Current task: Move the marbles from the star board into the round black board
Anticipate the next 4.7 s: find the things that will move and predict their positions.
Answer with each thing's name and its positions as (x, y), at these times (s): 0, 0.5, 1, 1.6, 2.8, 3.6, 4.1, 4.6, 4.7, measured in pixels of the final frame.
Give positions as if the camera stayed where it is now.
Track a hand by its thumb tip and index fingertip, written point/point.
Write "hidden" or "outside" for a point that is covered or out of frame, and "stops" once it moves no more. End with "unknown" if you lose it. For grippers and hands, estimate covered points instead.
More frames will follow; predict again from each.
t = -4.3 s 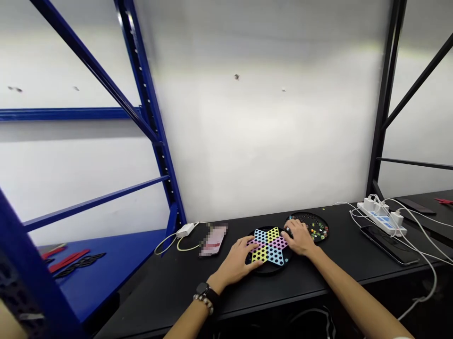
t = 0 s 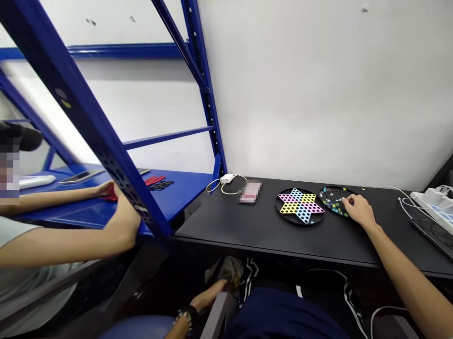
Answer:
right hand: (343, 199)/(346, 204) (342, 199)/(346, 206) (345, 196)/(345, 203) (352, 193)/(345, 199) (348, 203)/(347, 200) (375, 192)/(370, 194) (357, 210)/(358, 213) (370, 193)/(366, 200) (361, 197)/(360, 206)

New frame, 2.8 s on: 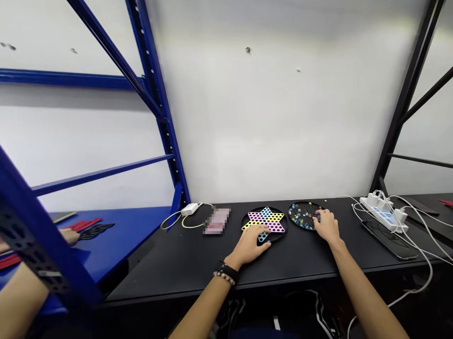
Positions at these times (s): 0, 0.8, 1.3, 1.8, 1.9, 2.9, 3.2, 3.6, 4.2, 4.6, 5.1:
handful of dark blue marbles: hidden (334, 211) (334, 214) (334, 216) hidden hidden hidden hidden (321, 212) (319, 212) (316, 211)
right hand: (316, 217)/(315, 214) (335, 203)/(331, 206) (324, 222)/(326, 225) (331, 205)/(329, 212) (325, 210)/(325, 218) (317, 224)/(319, 226) (321, 226)/(319, 225) (322, 230)/(321, 228) (318, 203)/(317, 210) (307, 222)/(309, 227) (314, 202)/(313, 210)

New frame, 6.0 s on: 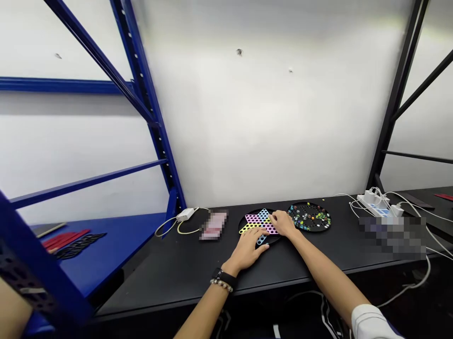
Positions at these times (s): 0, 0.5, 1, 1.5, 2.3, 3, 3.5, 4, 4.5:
handful of green marbles: hidden hidden hidden hidden (326, 208) hidden hidden hidden (337, 215)
right hand: (270, 215)/(274, 224) (270, 220)/(273, 225) (295, 208)/(294, 206) (320, 215)/(318, 214) (327, 202)/(327, 203) (331, 201)/(329, 210) (333, 210)/(331, 218) (322, 222)/(329, 227) (333, 206)/(332, 212)

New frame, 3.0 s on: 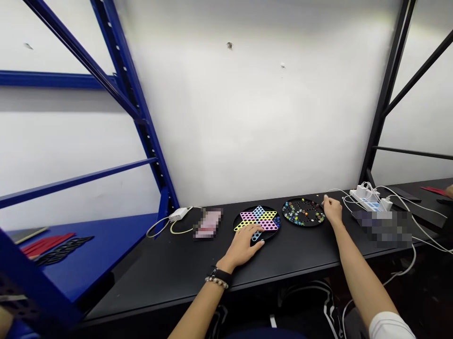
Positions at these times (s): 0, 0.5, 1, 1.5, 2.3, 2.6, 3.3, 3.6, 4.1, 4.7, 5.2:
handful of green marbles: hidden hidden hidden (330, 210) hidden hidden (317, 210) hidden hidden hidden hidden
left hand: (262, 241)/(264, 231) (262, 242)/(264, 232) (261, 242)/(264, 232) (260, 242)/(263, 232) (259, 242)/(262, 232) (259, 242)/(262, 232) (258, 243)/(262, 233) (258, 244)/(262, 233) (257, 244)/(261, 233) (255, 233)/(257, 228) (249, 226)/(252, 232)
right hand: (324, 197)/(322, 205) (326, 206)/(324, 213) (316, 218)/(322, 222) (326, 201)/(325, 207) (299, 223)/(301, 226) (303, 221)/(304, 222) (312, 200)/(311, 208) (299, 204)/(299, 211) (294, 212)/(294, 216) (258, 213)/(265, 225) (253, 233)/(253, 236)

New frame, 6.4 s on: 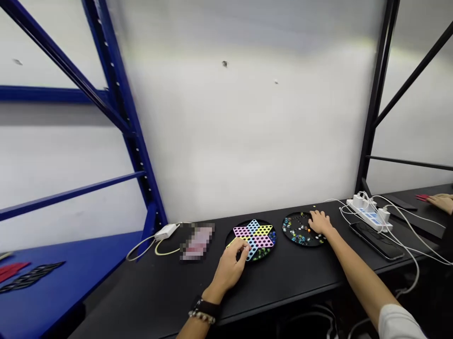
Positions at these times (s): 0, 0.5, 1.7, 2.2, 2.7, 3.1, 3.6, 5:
right hand: (310, 220)/(311, 214) (314, 222)/(311, 222) (316, 221)/(318, 222) (311, 232)/(316, 234) (320, 213)/(324, 220) (320, 235)/(326, 238) (317, 237)/(321, 238) (306, 227)/(311, 232)

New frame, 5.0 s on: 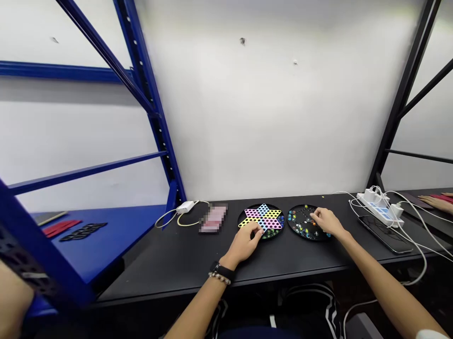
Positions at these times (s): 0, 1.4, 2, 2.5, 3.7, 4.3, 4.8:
multicolored star checkers board: (261, 220) (261, 220) (261, 221) (261, 221) (264, 231) stops
left hand: (262, 230)/(261, 236) (262, 231)/(261, 237) (262, 232)/(262, 238) (262, 232)/(262, 237) (261, 232)/(255, 245) stops
right hand: (312, 214)/(316, 220) (299, 220)/(301, 223) (295, 221)/(298, 224) (293, 206)/(296, 213) (301, 216)/(299, 216) (292, 214)/(293, 215) (289, 214)/(291, 216)

